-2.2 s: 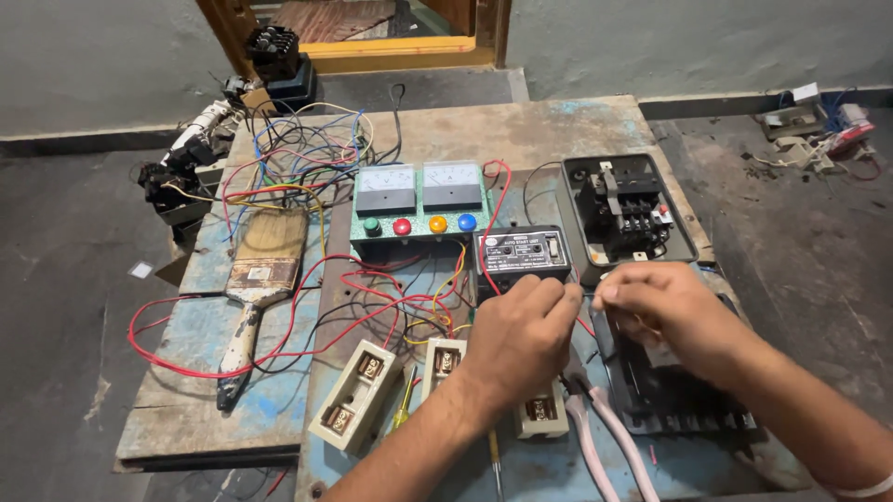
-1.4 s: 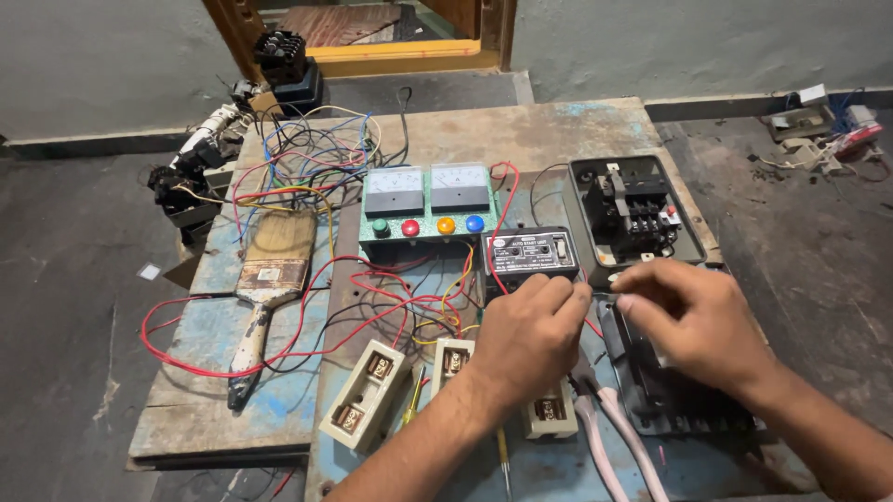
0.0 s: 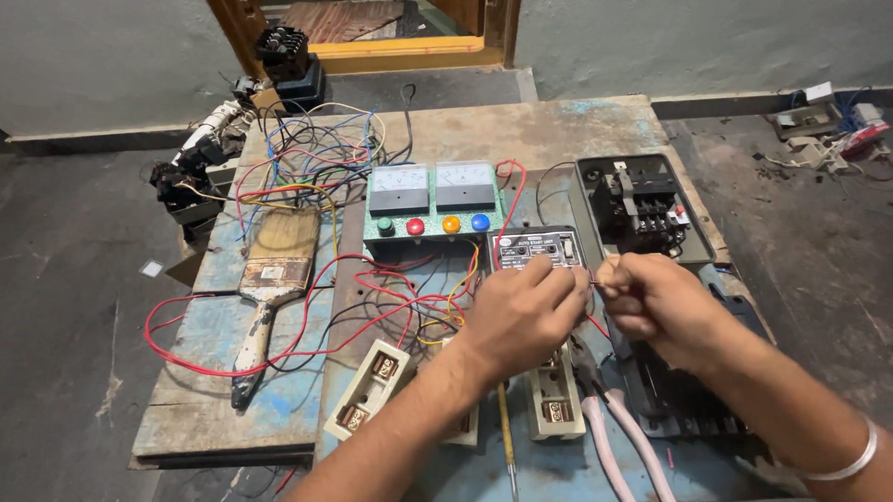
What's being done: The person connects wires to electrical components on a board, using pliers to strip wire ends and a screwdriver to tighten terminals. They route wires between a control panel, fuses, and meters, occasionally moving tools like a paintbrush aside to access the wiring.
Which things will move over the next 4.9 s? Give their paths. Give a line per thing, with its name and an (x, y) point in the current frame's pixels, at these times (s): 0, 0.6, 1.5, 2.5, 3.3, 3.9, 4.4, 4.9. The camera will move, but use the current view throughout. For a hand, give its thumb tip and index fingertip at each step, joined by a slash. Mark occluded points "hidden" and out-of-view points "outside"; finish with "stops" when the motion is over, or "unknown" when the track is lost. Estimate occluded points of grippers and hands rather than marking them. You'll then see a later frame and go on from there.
green-handled screwdriver: (504, 416) (504, 416) (504, 416) (504, 416) (504, 416) (504, 416) (504, 416) (466, 431)
short black wire: (593, 284) (614, 267) (565, 310) (572, 302) (569, 298) (581, 312) stops
left hand: (571, 303)/(576, 283) (619, 273)/(629, 274) (535, 301)/(538, 237) (550, 302)/(536, 248) (537, 300)/(539, 241) (493, 280)/(492, 258) (469, 326)/(468, 315) (474, 304)/(473, 293)
right hand: (615, 271)/(614, 289) (606, 308)/(629, 283) (578, 322)/(589, 319) (581, 305)/(589, 306) (574, 296)/(582, 292) (575, 352)/(579, 331) (481, 395)/(490, 348) (510, 384)/(526, 347)

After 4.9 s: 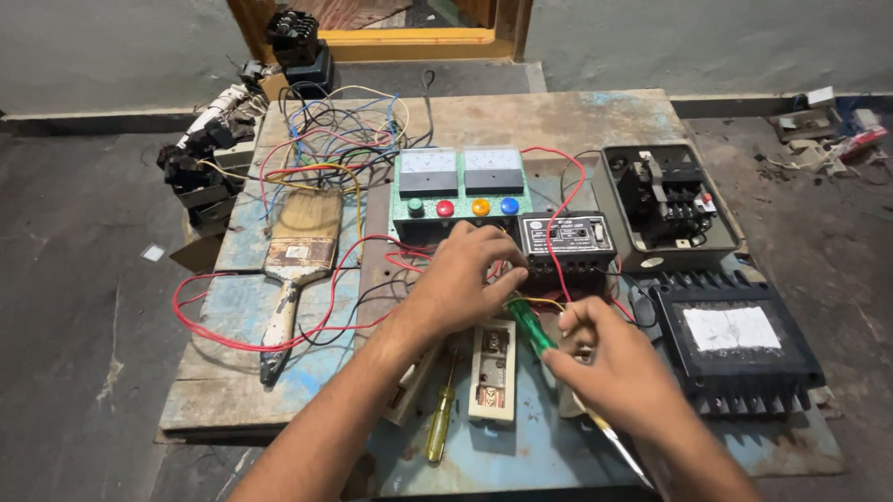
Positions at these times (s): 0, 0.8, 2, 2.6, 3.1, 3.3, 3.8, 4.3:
green-handled screwdriver: (569, 383) (767, 243) (686, 289) (738, 262) (726, 256) (713, 264) (673, 319) (827, 330)
left hand: (522, 280)/(520, 269) (636, 288)/(572, 213) (602, 278)/(575, 215) (606, 279)/(575, 221) (603, 279)/(575, 221) (604, 278)/(575, 220) (596, 279)/(574, 221) (591, 279)/(575, 218)
right hand: (553, 361)/(566, 325) (721, 245)/(744, 234) (642, 286)/(653, 276) (681, 264)/(718, 241) (678, 258)/(712, 237) (665, 268)/(699, 245) (637, 314)/(664, 293) (792, 317)/(839, 304)

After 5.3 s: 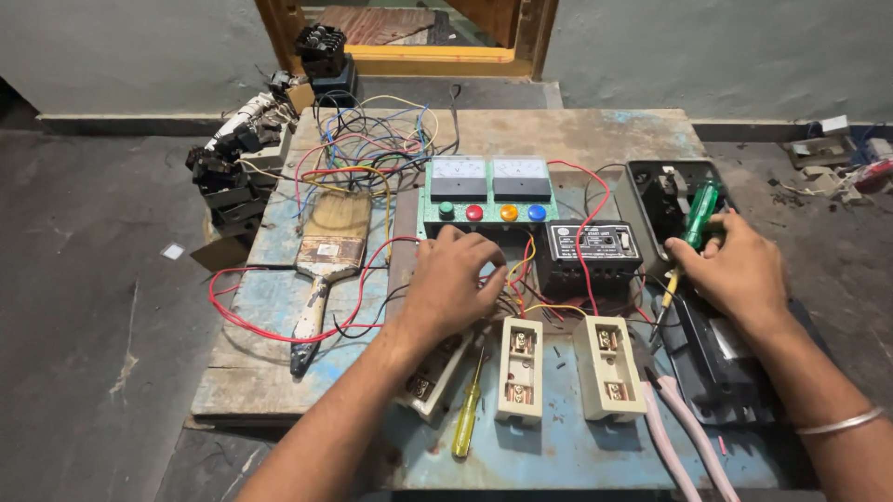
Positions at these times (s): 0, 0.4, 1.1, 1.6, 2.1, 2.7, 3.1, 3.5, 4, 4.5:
green-handled screwdriver: (684, 259) (688, 267) (704, 260) stops
pink-handled pliers: (663, 399) (663, 399) (663, 399) (663, 399) (663, 399) (663, 399) (663, 399) (678, 416) (693, 399) (754, 416)
long black wire: (389, 293) (389, 293) (478, 284) (507, 277) (521, 286) (540, 298) (557, 325) (540, 332) (549, 327) (584, 303)
long red wire: (280, 337) (280, 337) (287, 340) (303, 315) (279, 330) stops
left hand: (503, 274)/(497, 264) (461, 258)/(459, 249) (446, 302)/(427, 297) (386, 211)/(376, 210) (557, 252)/(571, 202) (512, 334)/(522, 318) (561, 406)/(556, 395) (537, 424)/(541, 419) (541, 429)/(550, 418) (569, 421)/(602, 403)
right hand: (673, 246)/(714, 226) (684, 240)/(732, 208) (491, 309)/(494, 292) (555, 234)/(555, 251) (548, 249)/(505, 248) (590, 293)/(582, 276) (576, 379)/(573, 377) (672, 432)/(706, 406) (737, 440)/(689, 394) outside/(736, 434)

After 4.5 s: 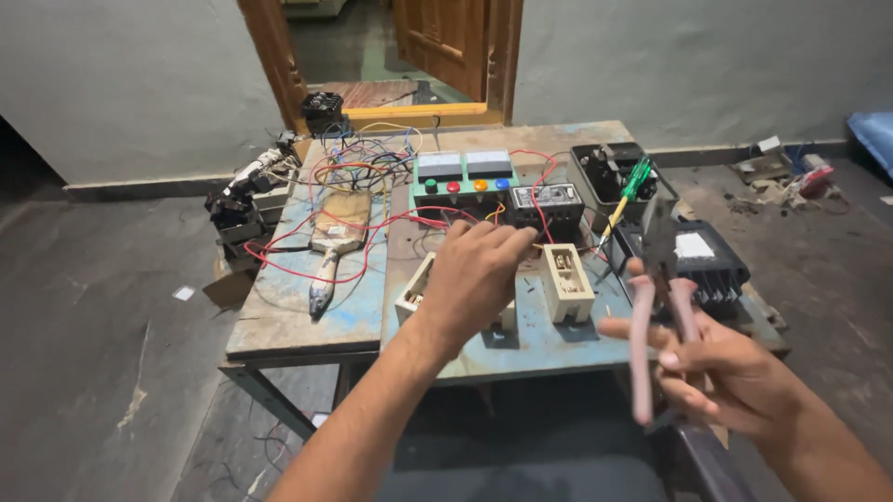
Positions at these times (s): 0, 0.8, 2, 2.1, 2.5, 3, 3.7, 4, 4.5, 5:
pink-handled pliers: (663, 296) (637, 211) (630, 251) (634, 262) (646, 263) (643, 293) (648, 216) (643, 220) (646, 265) (647, 298)
long black wire: (534, 234) (533, 220) (535, 249) (537, 250) (535, 250) (534, 243) (545, 254) (547, 258) (554, 271) (549, 269)
left hand: (514, 263)/(530, 241) (513, 239)/(527, 226) (531, 261)/(531, 251) (528, 258)/(528, 250) (534, 265)/(528, 255) (526, 257)/(524, 252) (540, 266)/(540, 262) (542, 269)/(542, 263) (526, 290)/(549, 277) (527, 286)/(548, 271)
right hand: (678, 355)/(636, 285) (651, 218)/(648, 173) (625, 257)/(641, 233) (629, 270)/(634, 227) (640, 286)/(663, 235) (631, 312)/(607, 292) (645, 225)/(650, 180) (637, 230)/(642, 186) (628, 279)/(632, 261) (626, 342)/(610, 271)

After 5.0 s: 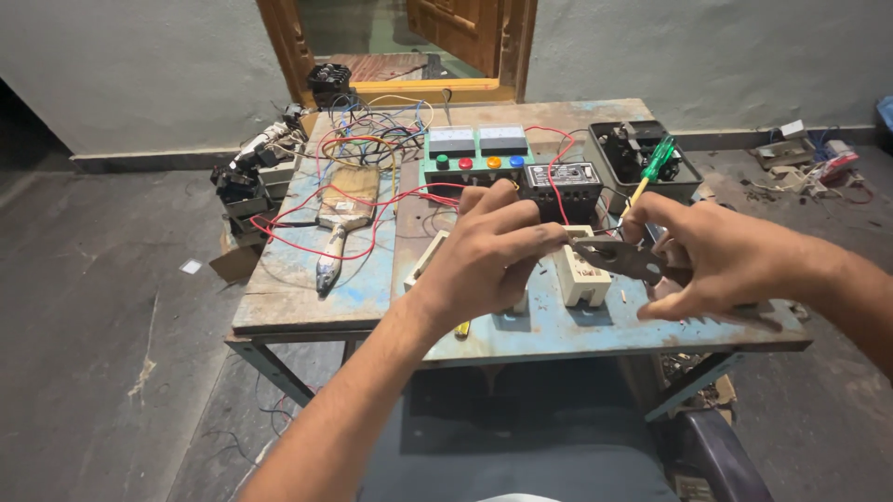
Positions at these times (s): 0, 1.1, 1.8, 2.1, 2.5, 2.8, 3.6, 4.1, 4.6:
pink-handled pliers: (666, 271) (676, 241) (666, 244) (654, 225) (652, 229) (654, 258) (686, 253) (651, 225) (650, 220)
long black wire: (568, 236) (529, 207) (552, 206) (553, 213) (555, 217) (554, 222) (515, 177) (539, 210) (553, 218)
left hand: (543, 254)/(567, 237) (504, 220)/(519, 207) (531, 219)/(543, 206) (524, 226)/(544, 213) (530, 234)/(549, 215) (529, 234)/(547, 222) (494, 188)/(507, 178) (516, 220)/(529, 209) (542, 231)/(545, 217)
right hand: (643, 315)/(629, 242) (684, 247)/(657, 230) (653, 257)/(666, 224) (649, 236)/(667, 199) (655, 236)/(668, 211) (644, 283)/(656, 276) (694, 287)/(675, 265) (664, 239)/(653, 187) (657, 229)/(649, 189)

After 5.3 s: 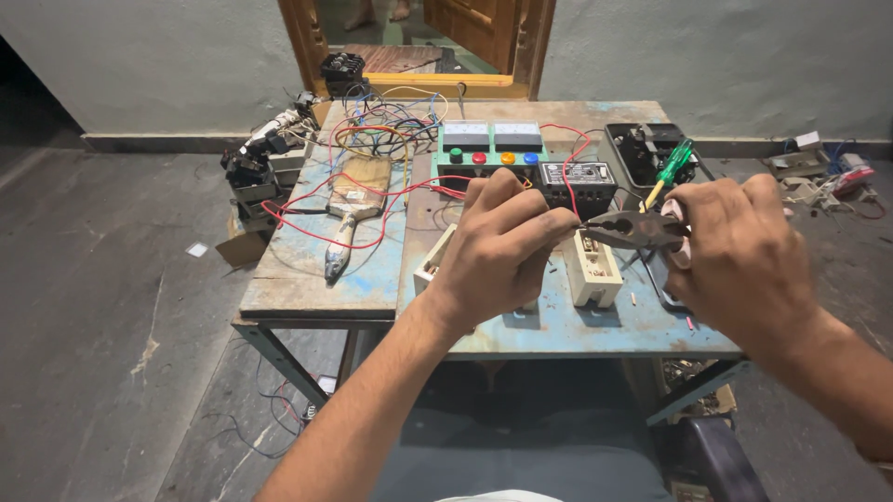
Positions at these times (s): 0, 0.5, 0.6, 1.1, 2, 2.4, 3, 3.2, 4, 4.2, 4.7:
pink-handled pliers: (673, 234) (687, 292) (682, 289) (728, 208) (669, 242) (657, 283) (690, 316) (710, 329) (639, 276) (642, 281) (720, 366)
long black wire: (579, 224) (582, 248) (576, 242) (514, 224) (572, 245) (571, 248) (550, 217) (509, 196) (555, 247) (555, 247) (464, 169)
left hand: (560, 237)/(575, 223) (551, 251)/(575, 233) (546, 249)/(570, 232) (491, 239)/(509, 223) (550, 257)/(566, 241) (545, 262)/(563, 241) (508, 227)/(536, 215) (486, 209)/(501, 195) (531, 252)/(552, 237) (531, 253)/(553, 239) (462, 193)/(482, 185)
right hand: (675, 237)/(688, 194) (686, 357)/(690, 335) (686, 349)/(692, 325) (734, 230)/(728, 184) (668, 242)/(674, 198) (643, 321)/(652, 298) (699, 352)/(638, 310) (728, 356)/(649, 324) (617, 300)/(647, 241) (624, 298)/(646, 243) (744, 409)/(646, 366)

